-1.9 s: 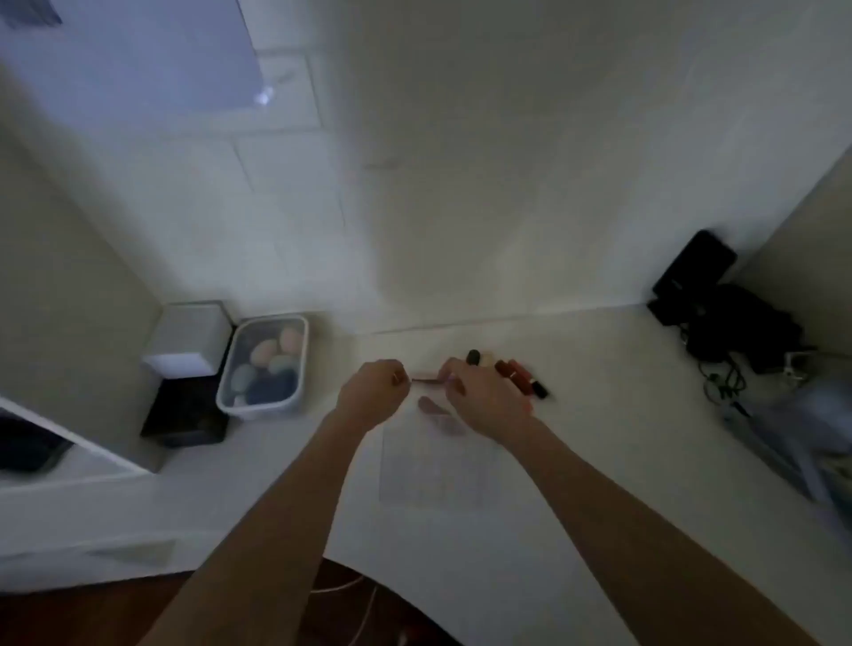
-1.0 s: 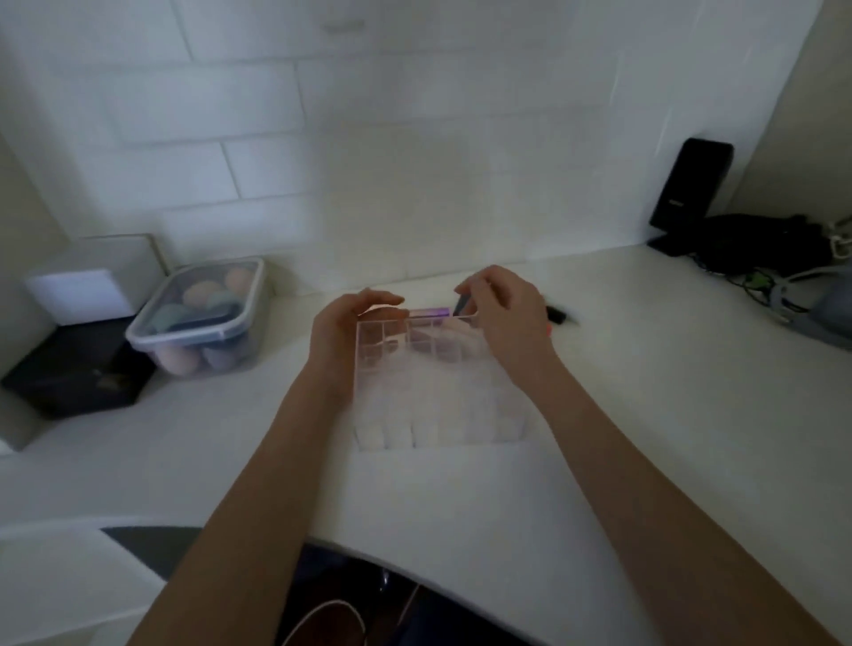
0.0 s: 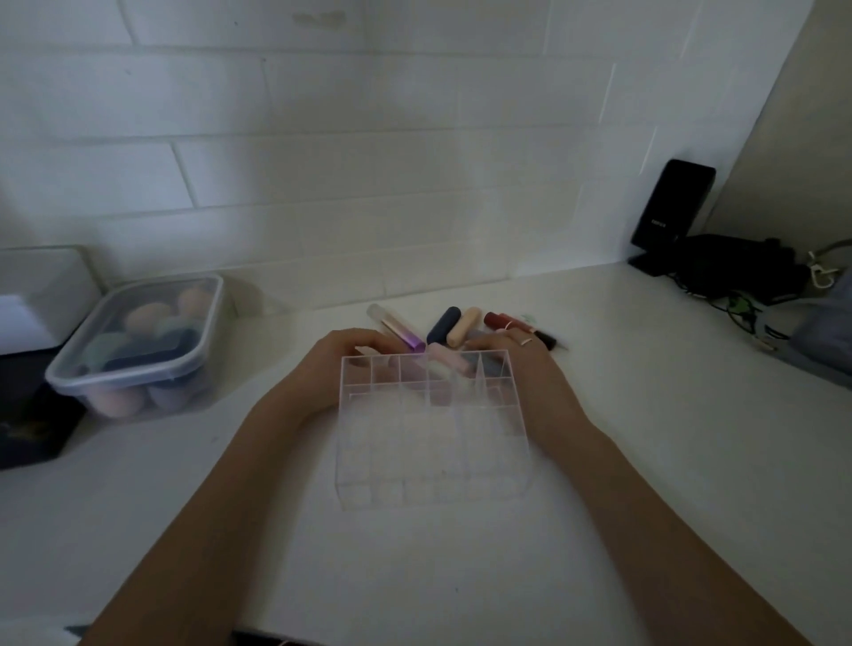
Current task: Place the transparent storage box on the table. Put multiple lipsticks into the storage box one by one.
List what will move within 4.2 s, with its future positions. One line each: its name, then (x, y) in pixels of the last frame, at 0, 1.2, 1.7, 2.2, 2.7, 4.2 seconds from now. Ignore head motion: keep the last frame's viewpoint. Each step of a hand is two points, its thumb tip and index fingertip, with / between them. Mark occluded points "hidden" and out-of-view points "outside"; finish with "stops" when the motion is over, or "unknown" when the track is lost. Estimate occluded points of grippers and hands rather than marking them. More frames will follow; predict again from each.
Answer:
metallic purple-capped lip gloss: (397, 329) (392, 288) (399, 269) (335, 326) (333, 354) (333, 354)
mauve pink lipstick: (396, 371) (396, 371) (396, 371) (396, 371) (396, 371) (367, 282)
left hand: (404, 372)/(408, 360) (389, 338)/(384, 355) (356, 288)/(386, 294) (330, 297)/(358, 311) (359, 356)/(370, 334) (347, 329)/(344, 291)
right hand: (482, 352)/(462, 326) (400, 280)/(395, 276) (410, 248)/(408, 214) (327, 305)/(334, 271) (401, 245)/(389, 264) (389, 250)/(372, 237)

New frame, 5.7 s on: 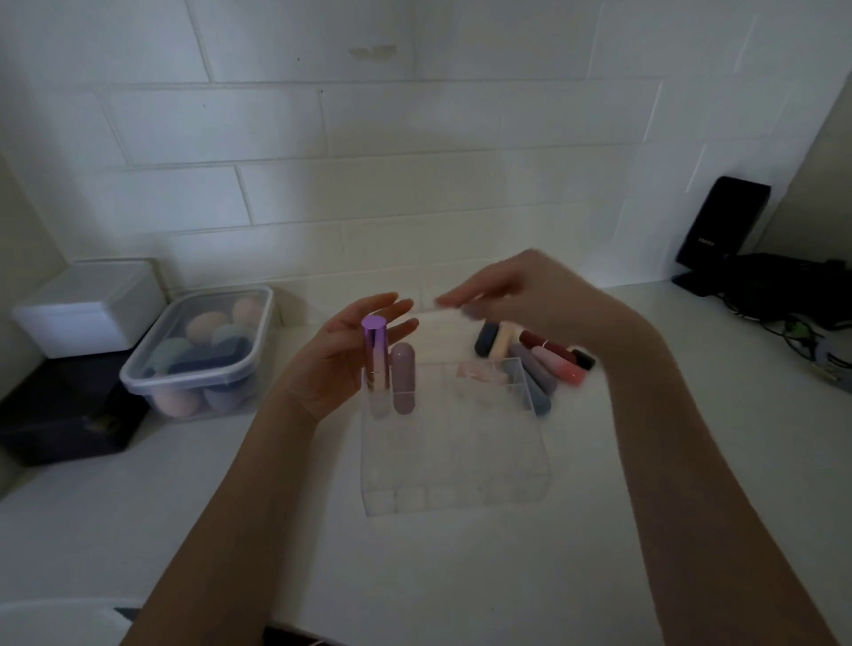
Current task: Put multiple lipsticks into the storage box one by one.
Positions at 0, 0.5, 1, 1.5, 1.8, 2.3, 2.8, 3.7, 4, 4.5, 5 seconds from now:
grey-purple lipstick: (534, 368) (524, 360) (471, 319) (420, 311) (423, 303) (437, 341) (429, 377) stops
blue-grey lipstick: (535, 393) (535, 393) (535, 393) (535, 393) (535, 393) (535, 393) (535, 393) (503, 365) (468, 320) (435, 307) (421, 296)
left hand: (379, 341)/(404, 300) (399, 330)/(427, 324) (385, 309)/(406, 296) (410, 328)/(410, 301) (391, 325)/(407, 307) (382, 328)/(396, 300) (392, 330)/(405, 304) (397, 330)/(415, 312) (399, 314)/(425, 306) (402, 313)/(421, 308) (391, 311)/(403, 309)
right hand: (459, 311)/(434, 299) (524, 374)/(534, 360) (468, 315)/(487, 322) (445, 292)/(453, 287) (451, 276)/(449, 270) (440, 319)/(446, 305) (483, 318)/(478, 312) (486, 359)/(480, 347) (444, 312)/(427, 282) (431, 302)/(426, 272) (444, 275)/(437, 274)

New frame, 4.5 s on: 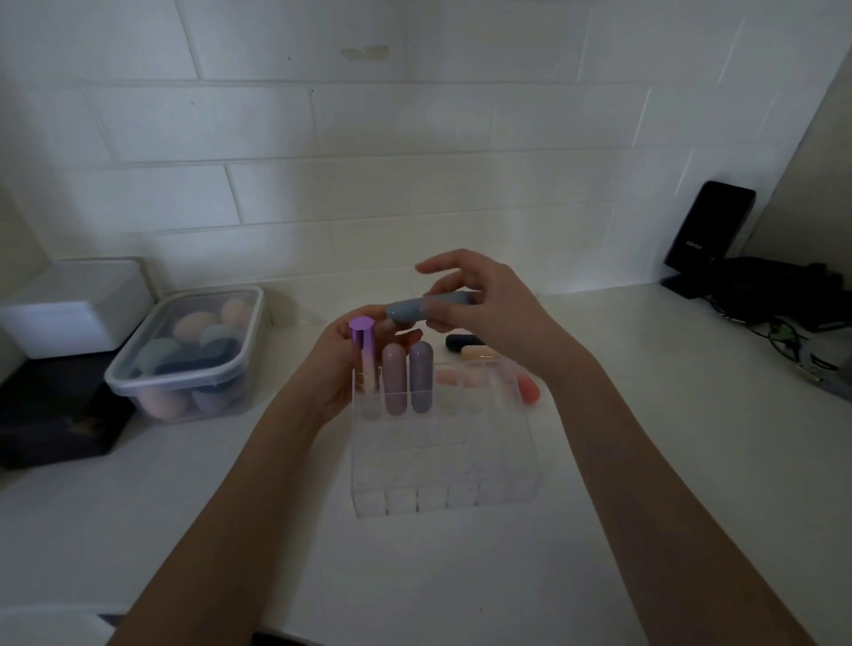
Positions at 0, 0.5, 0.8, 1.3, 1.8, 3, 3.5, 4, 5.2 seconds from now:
blue-grey lipstick: (426, 308) (414, 297) (417, 304) (431, 301) (450, 352) (447, 379) stops
peach lipstick: (482, 352) (482, 352) (482, 352) (482, 352) (482, 352) (448, 331) (441, 323) (452, 320) (486, 283)
left hand: (394, 314)/(413, 309) (383, 311)/(395, 310) (383, 319)/(413, 337) (391, 336)/(412, 339) (379, 313)/(404, 323) unknown
right hand: (423, 303)/(418, 273) (436, 275)/(429, 275) (438, 263)/(442, 288) (448, 263)/(432, 262) (444, 335)/(444, 319) (469, 335)/(457, 317) (456, 301)/(451, 284) (454, 287)/(461, 272) (527, 224)/(465, 229)

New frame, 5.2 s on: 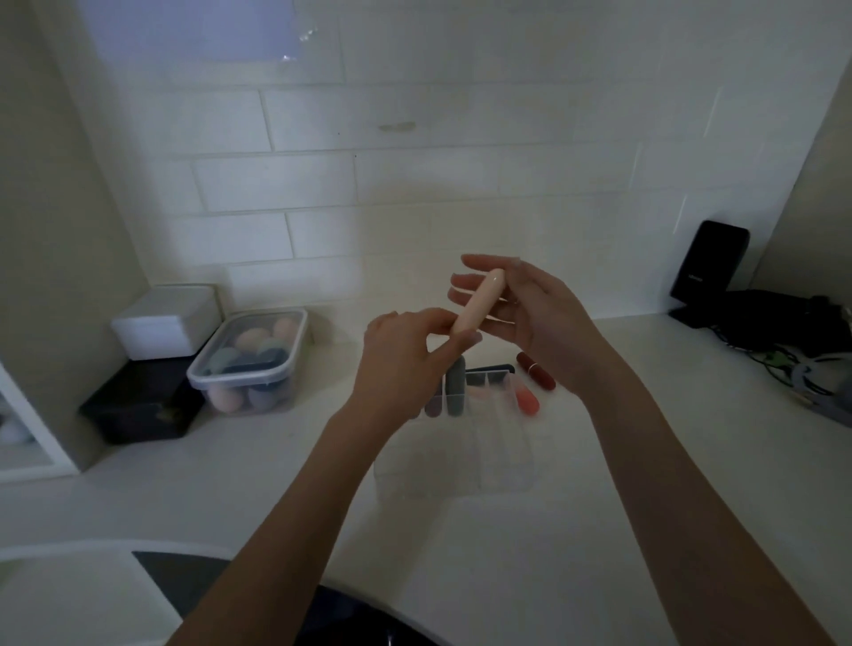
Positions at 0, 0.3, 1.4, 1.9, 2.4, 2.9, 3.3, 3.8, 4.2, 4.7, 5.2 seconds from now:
peach lipstick: (479, 302) (486, 315) (477, 381) stops
navy blue lipstick: (490, 373) (490, 373) (490, 373) (490, 373) (474, 372) (479, 370) (462, 345) (458, 331) (457, 326) (501, 353) (499, 380)
left hand: (477, 325)/(469, 323) (473, 328)/(471, 342) (372, 321)/(394, 310) (438, 368)/(447, 358) (443, 379)/(452, 381) (441, 375)/(451, 370) (442, 360)/(451, 357) (430, 341)/(437, 323) (431, 345)/(441, 337) (401, 324)/(426, 328) (407, 346)/(420, 348)
right hand: (511, 258)/(465, 262) (507, 285)/(476, 275) (502, 325)/(494, 329) (512, 358)/(503, 353) (498, 373)/(487, 369) (494, 362)/(485, 359) (481, 341)/(473, 326) (473, 335)/(482, 310) (474, 310)/(475, 300) (503, 336)/(500, 319) (557, 338)/(549, 335)

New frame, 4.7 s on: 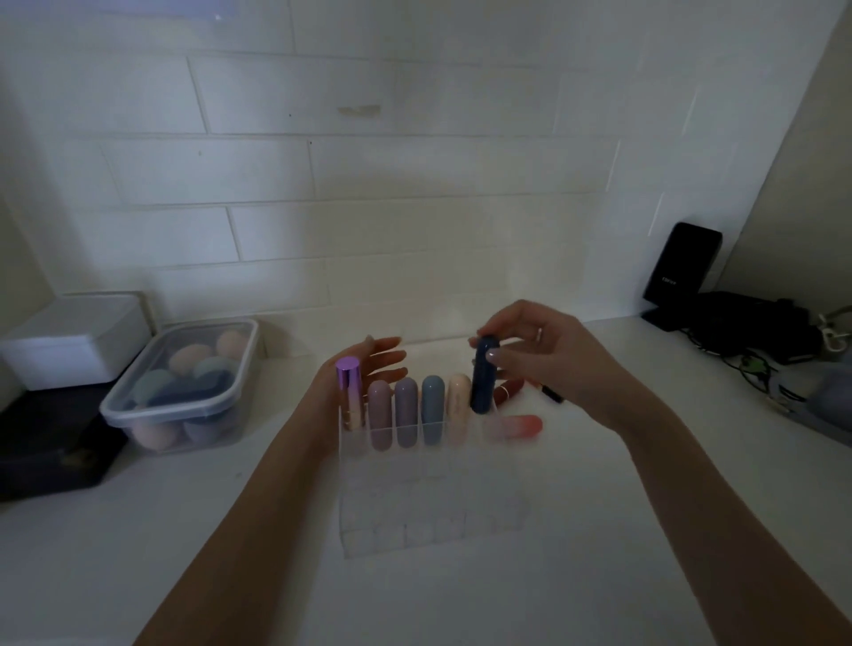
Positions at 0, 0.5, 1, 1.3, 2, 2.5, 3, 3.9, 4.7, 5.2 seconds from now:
navy blue lipstick: (485, 374) (487, 413) stops
pink-coral gradient lipstick: (514, 426) (514, 426) (514, 426) (514, 426) (514, 426) (630, 614) (469, 490) hidden hidden hidden
slim white lip balm: (563, 382) (563, 382) (557, 382) (557, 381) (578, 397) (624, 500) (622, 492) (524, 341) (417, 323) (376, 357)
left hand: (368, 337)/(397, 343) (375, 363)/(390, 364) (366, 365)/(383, 363) (365, 363)/(376, 351) (322, 390)/(330, 371) outside/(649, 576) (493, 566)/(494, 534) (368, 420)/(374, 431) (397, 356)/(396, 317) (354, 314)/(356, 302)
right hand: (487, 356)/(485, 337) (542, 353)/(534, 350) (555, 397)/(557, 370) (580, 398)/(560, 377) (593, 405)/(587, 385) (657, 523)/(655, 502) (652, 514)/(658, 501) (552, 350)/(556, 344) (448, 295)/(462, 309) (375, 380)/(361, 291)

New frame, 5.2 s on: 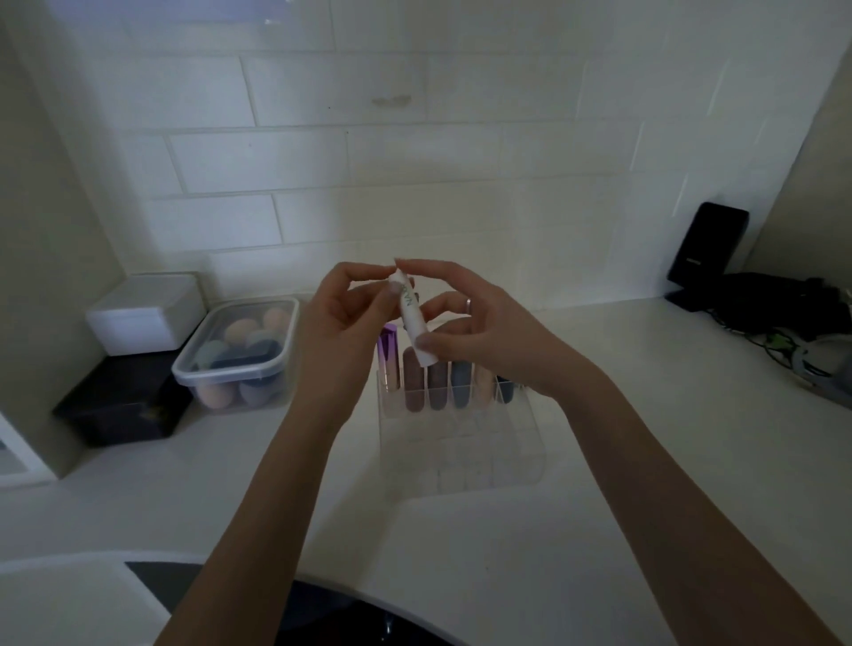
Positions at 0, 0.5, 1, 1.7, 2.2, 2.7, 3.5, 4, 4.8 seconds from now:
pink-coral gradient lipstick: hidden hidden hidden hidden (402, 345) (391, 344) (379, 366) (368, 356) (378, 281)
slim white lip balm: (413, 320) (411, 325) (390, 364) (405, 397) stops
orange lip gloss with black cap: (559, 356) (559, 356) (559, 356) hidden hidden hidden hidden (540, 362) (446, 298)
left hand: (393, 281)/(396, 270) (385, 301)/(378, 288) (350, 372)/(358, 365) (399, 399)/(417, 396) (400, 356)/(404, 341) (395, 354)/(386, 344) (372, 341)/(385, 346) (369, 335)/(382, 321) (447, 314)/(441, 291)
right hand: (413, 339)/(400, 261) (410, 351)/(392, 278) (381, 357)/(403, 338) (495, 280)/(488, 285) (535, 365)/(524, 356) (520, 365)/(506, 376) (525, 363)/(513, 371) (526, 364)/(525, 357) (471, 266)/(467, 246)

